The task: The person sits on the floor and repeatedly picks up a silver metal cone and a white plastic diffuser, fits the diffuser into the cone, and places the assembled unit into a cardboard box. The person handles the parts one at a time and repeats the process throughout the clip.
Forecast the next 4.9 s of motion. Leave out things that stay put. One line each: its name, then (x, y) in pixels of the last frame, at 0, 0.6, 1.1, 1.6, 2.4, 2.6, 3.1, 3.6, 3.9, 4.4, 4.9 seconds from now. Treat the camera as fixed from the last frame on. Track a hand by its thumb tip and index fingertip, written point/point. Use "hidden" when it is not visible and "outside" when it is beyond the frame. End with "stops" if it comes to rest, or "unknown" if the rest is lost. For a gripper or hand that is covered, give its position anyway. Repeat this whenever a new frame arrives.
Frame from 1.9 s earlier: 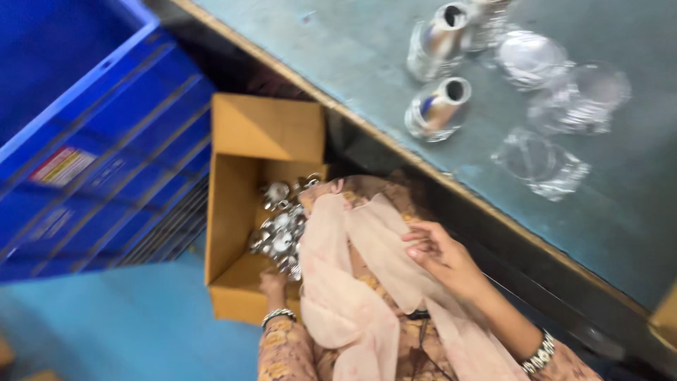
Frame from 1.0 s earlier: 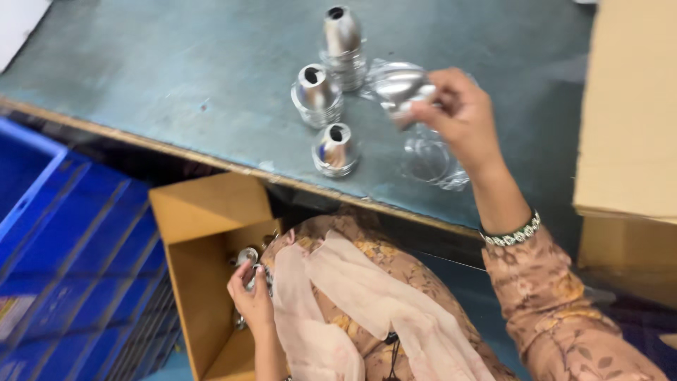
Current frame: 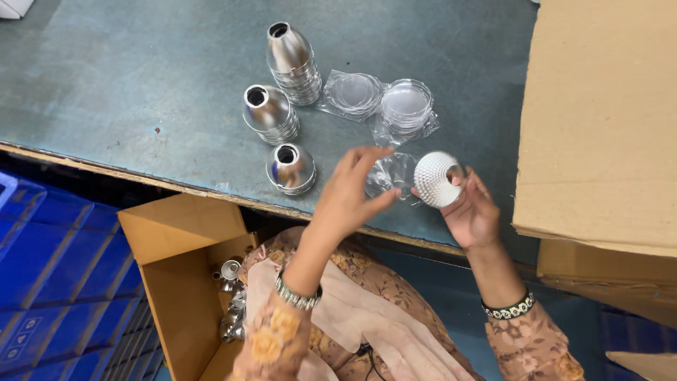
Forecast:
silver reflector cone: (440, 179) (388, 245) (394, 265) (403, 250) (358, 270) (359, 268) (355, 273) (354, 274) (358, 270) (353, 274) (352, 274)
clear plastic diffuser disc: (389, 175) (353, 245) (336, 240) (359, 266) (348, 270) (349, 271) (347, 274) stops
left hand: (395, 198)/(389, 153) (345, 268)/(344, 215) (309, 254)/(311, 224) (344, 283)/(343, 247) (346, 311)/(333, 250) stops
right hand: (477, 181)/(458, 178) (405, 266)/(403, 221) (422, 274)/(401, 229) (439, 236)/(394, 212) (374, 296)/(374, 262) (374, 297)/(374, 256) (370, 300)/(369, 257) (367, 301)/(367, 258) (372, 297)/(371, 255) (368, 301)/(364, 258) (367, 300)/(365, 257)

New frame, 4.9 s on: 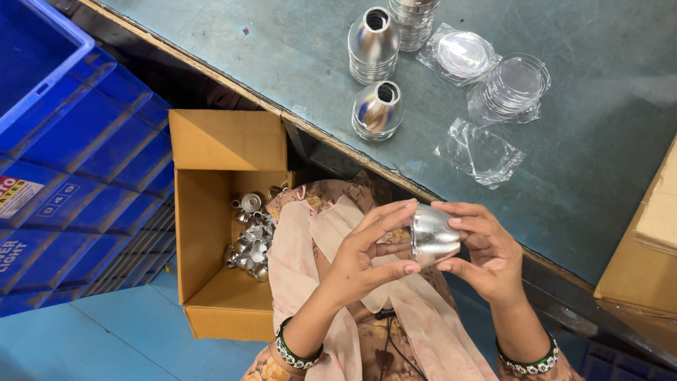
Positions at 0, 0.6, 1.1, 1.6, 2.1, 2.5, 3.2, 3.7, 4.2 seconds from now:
silver reflector cone: (435, 236) (433, 236) (431, 236) (421, 244) (422, 244) (426, 244) (435, 247) (429, 251) (424, 250)
clear plastic diffuser disc: (413, 236) (411, 237) (409, 236) (416, 248) (421, 255) (419, 244) (419, 249) (416, 255) (424, 252)
left hand: (415, 270)/(413, 209) (413, 271)/(413, 210) (412, 271)/(411, 209) (423, 268)/(432, 234) (414, 260)/(406, 218) (408, 253)/(398, 213) (420, 282)/(417, 222) (423, 293)/(422, 233) (414, 260)/(404, 216)
right hand: (438, 267)/(451, 222) (437, 264)/(446, 221) (433, 267)/(445, 225) (415, 252)/(422, 218) (416, 260)/(426, 233) (410, 265)/(425, 219) (412, 283)/(428, 235) (413, 286)/(425, 238) (416, 268)/(437, 224)

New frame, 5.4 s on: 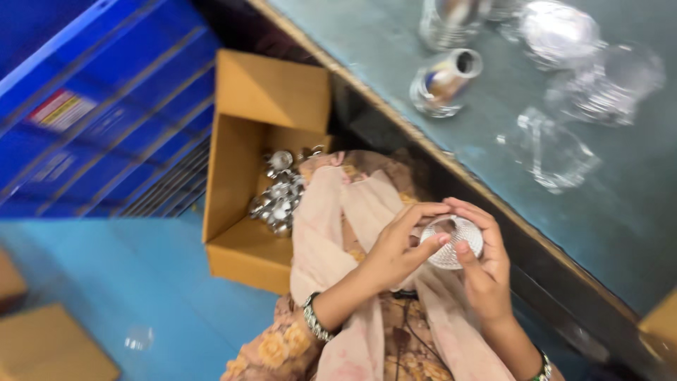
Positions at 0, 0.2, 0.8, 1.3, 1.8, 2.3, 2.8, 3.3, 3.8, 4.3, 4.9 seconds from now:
silver reflector cone: (452, 241) (355, 193) hidden hidden hidden hidden hidden hidden hidden hidden hidden
clear plastic diffuser disc: (452, 242) (358, 193) hidden hidden hidden hidden hidden hidden hidden hidden hidden
silver reflector cone: (449, 77) (449, 77) (449, 77) (449, 77) (508, 72) (511, 108) outside (657, 161) (645, 160) (645, 161) (650, 192)
clear plastic diffuser disc: hidden hidden hidden hidden hidden hidden outside outside (643, 68) (662, 58) (589, 171)
short stack of silver cones: (438, 91) (438, 91) (438, 91) (438, 91) (485, 83) (492, 122) (481, 83) stops
left hand: (441, 241)/(444, 213) (339, 191)/(343, 178) (281, 230)/(258, 226) (300, 203)/(290, 193) (330, 179)/(321, 164) (512, 153)/(507, 70) (537, 133)/(549, 76) (621, 124)/outside (594, 104)/(659, 66) (627, 96)/outside (549, 181)/(544, 156)
right hand: (458, 242)/(457, 214) (442, 237)/(441, 207) (423, 226)/(419, 207) (465, 127)/(493, 99) (517, 93)/(550, 81) (532, 124)/(557, 116) outside outside/(669, 161) outside/(667, 161) outside/(661, 163) outside/(650, 208)

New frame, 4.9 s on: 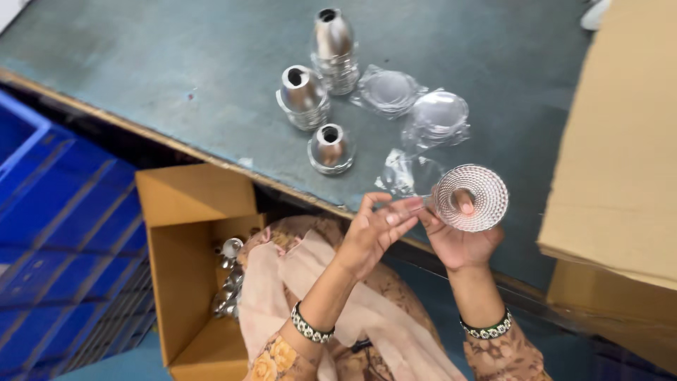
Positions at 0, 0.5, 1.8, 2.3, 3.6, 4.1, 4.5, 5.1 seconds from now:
silver reflector cone: (470, 198) (392, 249) (368, 284) (365, 286) (354, 270) (356, 275) (360, 270) (348, 278)
clear plastic diffuser disc: (407, 203) (338, 266) (334, 289) (332, 290) (348, 280) (351, 289) (354, 281) (343, 289)
left hand: (394, 216)/(390, 196) (347, 290)/(344, 233) (351, 330)/(347, 266) (352, 331)/(345, 269) (357, 291)/(341, 254) (360, 301)/(344, 261) (357, 291)/(343, 258) (356, 297)/(350, 271)
right hand: (491, 217)/(470, 212) (413, 270)/(409, 251) (385, 310)/(392, 291) (381, 311)/(388, 291) (357, 281)/(367, 255) (357, 295)/(365, 274) (376, 272)/(379, 257) (362, 293)/(364, 270)

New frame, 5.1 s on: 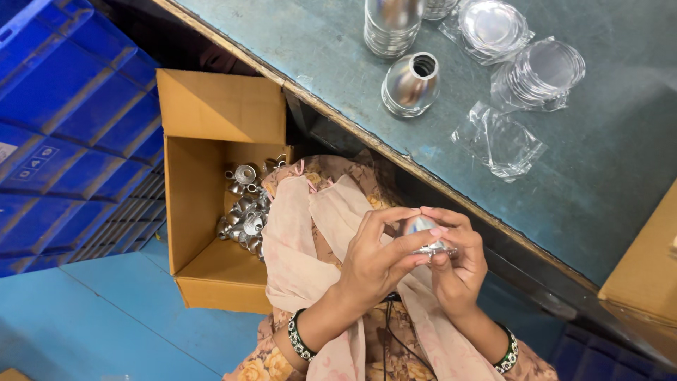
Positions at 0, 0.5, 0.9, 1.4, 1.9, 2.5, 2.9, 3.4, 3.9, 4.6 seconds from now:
silver reflector cone: (426, 235) (237, 232) hidden hidden hidden hidden hidden hidden hidden hidden
clear plastic diffuser disc: (432, 249) (237, 236) hidden hidden hidden hidden hidden hidden hidden hidden
silver reflector cone: (413, 80) (413, 80) (413, 80) (423, 77) (563, 73) (585, 176) (576, 177) (577, 173) (573, 174) (572, 177)
clear plastic diffuser disc: hidden hidden hidden hidden hidden (582, 50) (555, 57) (556, 59) (560, 55) (546, 55)
left hand: (426, 257)/(432, 228) (242, 232)/(226, 238) (268, 252)/(251, 256) (266, 241)/(258, 236) (299, 185)/(289, 173) (563, 90)/(589, 23) (552, 89)/(574, 35) (541, 92)/(561, 31) (549, 94)/(572, 23) (549, 74)/(548, 25)
right hand: (436, 254)/(437, 229) (477, 184)/(480, 175) (482, 169)/(481, 159) (428, 96)/(447, 77) (562, 104)/(571, 90) (638, 186)/(608, 170) (633, 186)/(596, 170) (629, 185)/(594, 171) (625, 187)/(589, 167) (625, 188)/(589, 186)

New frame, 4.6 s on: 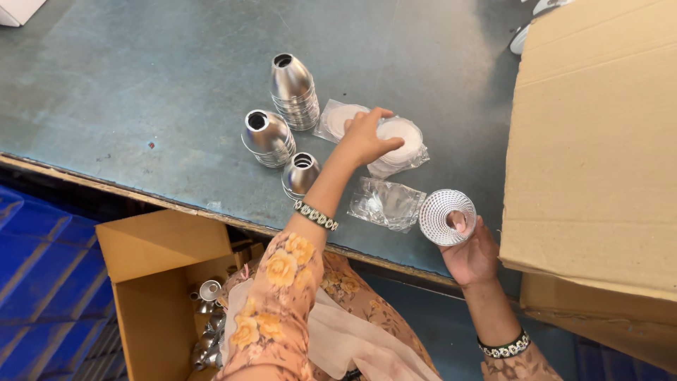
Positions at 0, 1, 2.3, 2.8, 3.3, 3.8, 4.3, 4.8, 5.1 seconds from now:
silver reflector cone: (447, 217) (384, 270) (358, 287) (367, 290) (361, 283) (360, 295) (358, 297) (360, 299) (285, 280)
clear plastic diffuser disc: (396, 131) (353, 285) (349, 297) (362, 304) (359, 299) (358, 307) (356, 310) (353, 306) (282, 283)
left hand: (402, 144)/(389, 111) (371, 327)/(357, 272) (367, 320)/(364, 293) (356, 319)/(342, 285) (355, 309)/(333, 273) (351, 311)/(346, 283) (345, 315)/(342, 289) (340, 304)/(338, 278) (260, 293)/(260, 279)
right hand: (483, 217)/(462, 221) (396, 298)/(400, 281) (341, 308)/(348, 264) (364, 307)/(365, 277) (378, 289)/(380, 274) (362, 307)/(365, 282) (353, 313)/(359, 294) (349, 300)/(349, 279) (354, 285)/(354, 255)

